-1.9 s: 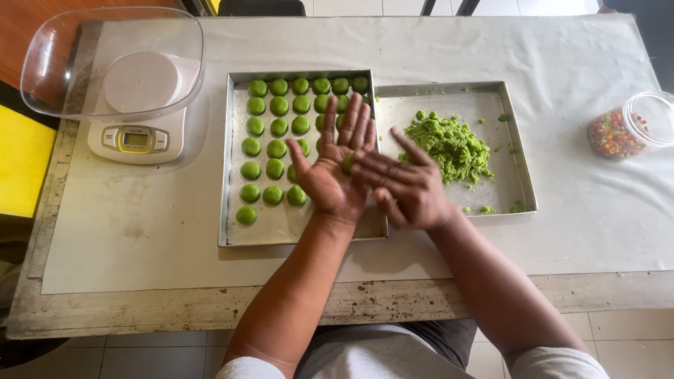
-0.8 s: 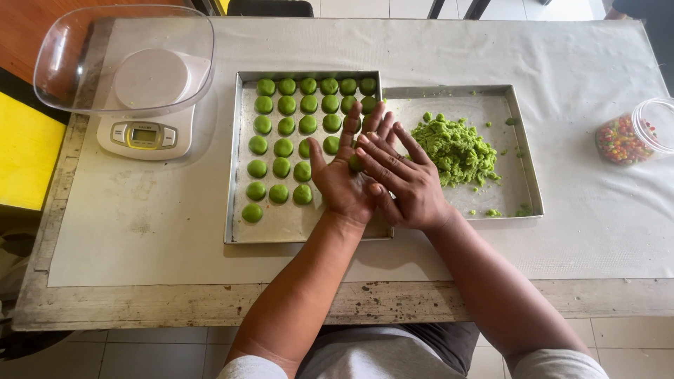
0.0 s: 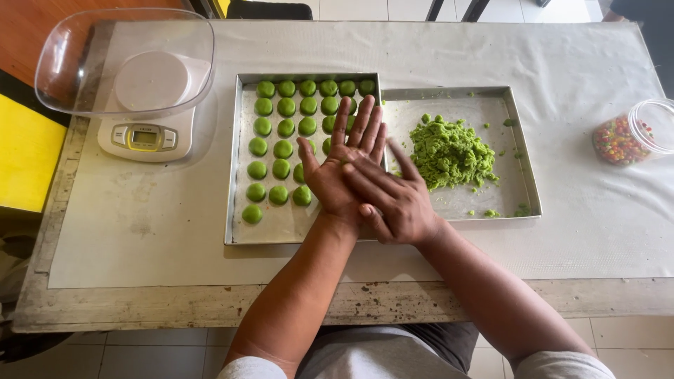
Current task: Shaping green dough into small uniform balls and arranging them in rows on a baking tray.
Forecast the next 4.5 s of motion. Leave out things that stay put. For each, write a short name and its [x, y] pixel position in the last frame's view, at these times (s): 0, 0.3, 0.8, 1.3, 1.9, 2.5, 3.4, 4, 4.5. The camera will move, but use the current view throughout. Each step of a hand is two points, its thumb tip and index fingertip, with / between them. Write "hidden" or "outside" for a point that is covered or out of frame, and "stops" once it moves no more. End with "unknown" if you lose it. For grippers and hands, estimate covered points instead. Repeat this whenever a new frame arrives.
small green dough ball: [349, 164] [346, 164] [354, 181] [359, 194] [408, 157] [407, 152] [289, 219] [277, 211] [277, 212]
left hand: [296, 139]/[346, 97] [298, 138]/[348, 100] [296, 136]/[347, 99] [304, 126]/[370, 93] [406, 150]/[407, 138] [396, 145]/[398, 136] [290, 213]/[282, 203] [291, 220]/[269, 203] [311, 205]/[307, 188]
right hand: [362, 208]/[341, 167] [360, 196]/[342, 158] [367, 196]/[356, 175] [365, 206]/[346, 185] [392, 160]/[407, 138] [392, 159]/[413, 136] [405, 152]/[409, 131] [412, 150]/[405, 137] [431, 151]/[442, 119]

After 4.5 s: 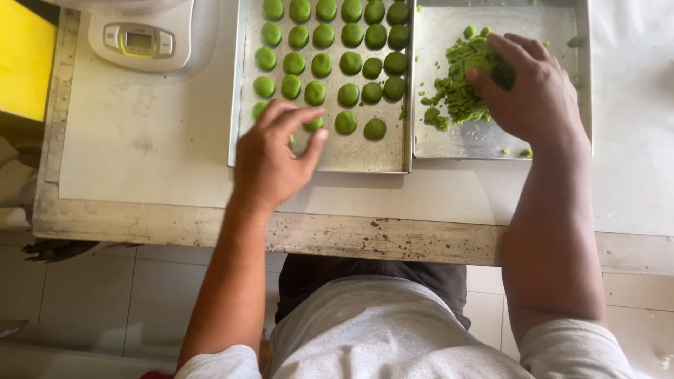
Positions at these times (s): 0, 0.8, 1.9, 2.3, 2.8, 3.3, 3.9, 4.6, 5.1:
small green dough ball: hidden hidden hidden [452, 140] [484, 83] [471, 77] [457, 70] [455, 61] [459, 67]
left hand: [322, 130]/[319, 111] [434, 120]/[443, 107] [423, 108]/[433, 89] [420, 106]/[429, 86] [437, 84]/[445, 61] [463, 52]/[467, 42] [454, 51]/[453, 47] [457, 58]/[455, 48] [464, 68]/[461, 50]
right hand: [470, 74]/[491, 34] [542, 106]/[538, 109] [428, 144]/[423, 133] [439, 148]/[438, 131] [467, 78]/[467, 66] [465, 61]/[467, 55] [487, 58]/[493, 48] [464, 69]/[469, 61] [464, 76]/[472, 66]

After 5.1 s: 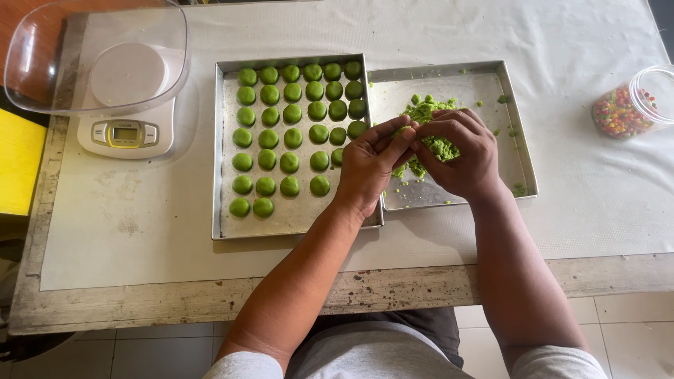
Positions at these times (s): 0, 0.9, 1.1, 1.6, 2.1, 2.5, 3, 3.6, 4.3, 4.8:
small green dough ball: [409, 132] [369, 146] [360, 149] hidden hidden hidden [336, 164] [343, 163] [352, 161] [341, 161]
left hand: [412, 133]/[408, 117] [316, 118]/[366, 96] [332, 119]/[382, 105] [306, 120]/[361, 93] [279, 124]/[330, 84] [272, 128]/[326, 90] [259, 133]/[313, 83] [274, 132]/[326, 88] [283, 137]/[338, 96] [281, 138]/[333, 94]
right hand: [413, 138]/[418, 131] [357, 200]/[328, 161] [373, 166]/[353, 130] [365, 198]/[334, 161] [350, 215]/[320, 169] [353, 190]/[322, 156] [359, 187]/[332, 156] [349, 226]/[315, 189] [370, 188]/[340, 144] [355, 195]/[331, 144]

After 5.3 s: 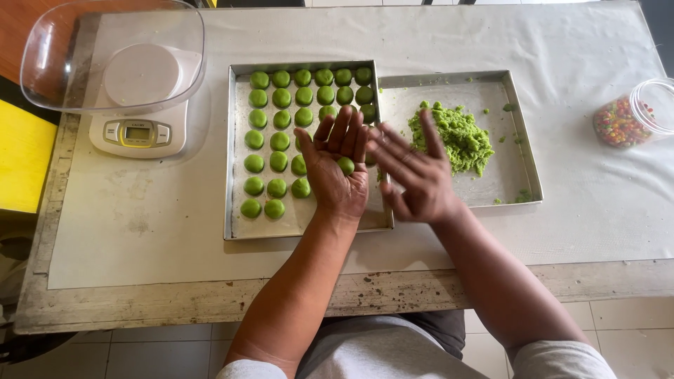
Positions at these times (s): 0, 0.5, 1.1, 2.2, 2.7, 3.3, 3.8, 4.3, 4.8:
small green dough ball: [345, 165] [353, 155] [354, 158] [353, 160] [356, 162] [374, 168] [371, 170] [368, 173] [365, 175]
left hand: [294, 131]/[329, 120] [328, 123]/[338, 120] [340, 123]/[344, 120] [315, 129]/[350, 127] [316, 131]/[350, 128] [329, 134]/[371, 129] [317, 130]/[350, 122] [318, 125]/[365, 111] [313, 125]/[370, 100]
right hand: [386, 190]/[363, 147] [440, 133]/[443, 123] [454, 119]/[459, 118] [499, 138]/[497, 129] [508, 118]/[510, 114] [381, 155]/[374, 151] [357, 173]/[344, 151] [367, 174]/[356, 167] [362, 182]/[356, 158]

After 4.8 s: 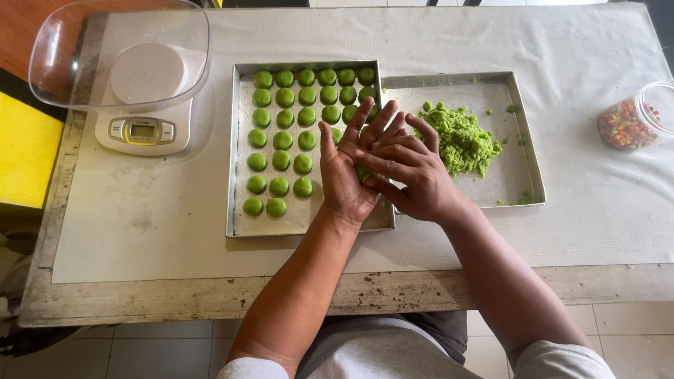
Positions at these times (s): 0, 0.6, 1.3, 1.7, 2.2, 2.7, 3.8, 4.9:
small green dough ball: [365, 174] hidden hidden hidden [337, 161] [360, 178] [412, 127] [392, 154]
left hand: [314, 123]/[371, 99] [290, 130]/[330, 97] [298, 115]/[321, 103] [304, 111]/[320, 98] [295, 115]/[328, 95] [318, 110]/[367, 89] [397, 131]/[401, 117] [356, 118]/[400, 112]
right hand: [362, 180]/[356, 157] [356, 197]/[333, 158] [354, 200]/[331, 162] [355, 209]/[340, 168] [357, 196]/[334, 168] [363, 184]/[360, 167] [408, 136]/[423, 110] [386, 156]/[388, 132]

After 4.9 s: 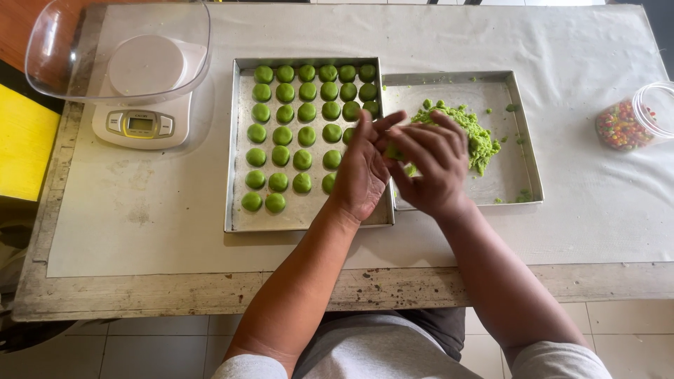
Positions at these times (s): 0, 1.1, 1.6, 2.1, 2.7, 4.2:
small green dough ball: [393, 152] hidden [346, 159] [341, 154] hidden hidden
left hand: [358, 115]/[401, 110] [278, 123]/[335, 81] [283, 123]/[337, 84] [284, 117]/[332, 82] [370, 121]/[401, 103] [340, 112]/[383, 95]
right hand: [387, 153]/[389, 130] [367, 208]/[338, 181] [361, 211]/[335, 180] [365, 195]/[341, 157] [373, 176]/[363, 123] [366, 171]/[362, 121]

